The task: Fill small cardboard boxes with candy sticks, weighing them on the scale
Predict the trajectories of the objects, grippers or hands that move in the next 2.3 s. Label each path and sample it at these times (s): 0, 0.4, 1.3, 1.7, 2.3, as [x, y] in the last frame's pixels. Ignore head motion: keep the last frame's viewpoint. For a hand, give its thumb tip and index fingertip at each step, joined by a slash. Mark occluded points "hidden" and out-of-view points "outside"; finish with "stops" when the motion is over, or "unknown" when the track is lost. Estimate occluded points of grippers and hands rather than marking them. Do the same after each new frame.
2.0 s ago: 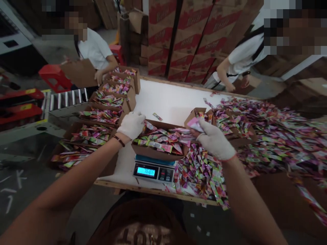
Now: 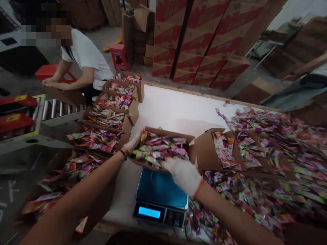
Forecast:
small cardboard box of candy sticks: [161, 150] [149, 125] stops
small cardboard box of candy sticks: [217, 151] [217, 151] [226, 164] [168, 186] [173, 184]
right hand: [172, 167]/[162, 165] [154, 134]/[149, 134] [230, 197]/[216, 184] [178, 206]/[174, 206] [212, 212]/[217, 207]

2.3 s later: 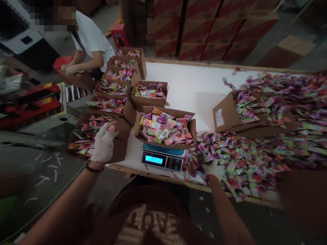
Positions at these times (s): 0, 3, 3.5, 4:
small cardboard box of candy sticks: [92, 147] [92, 147] [99, 148] [102, 132]
left hand: [116, 125]/[118, 123] [118, 118]/[120, 112] [99, 150]/[101, 150] [105, 134]/[106, 135]
right hand: [206, 161]/[211, 159] [171, 135]/[167, 125] unknown

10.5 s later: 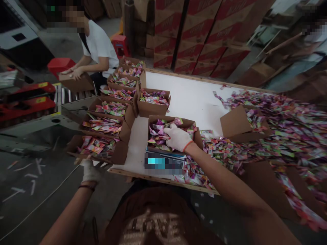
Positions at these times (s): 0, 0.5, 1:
handful of wrapped candy sticks: [166, 129] [246, 112] hidden
right hand: [168, 140]/[165, 135] [235, 120]/[241, 114] [188, 132]/[186, 124]

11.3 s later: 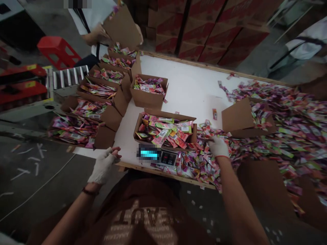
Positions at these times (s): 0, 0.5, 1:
right hand: [209, 141]/[207, 143] [206, 128]/[205, 127] [196, 159]/[192, 158]

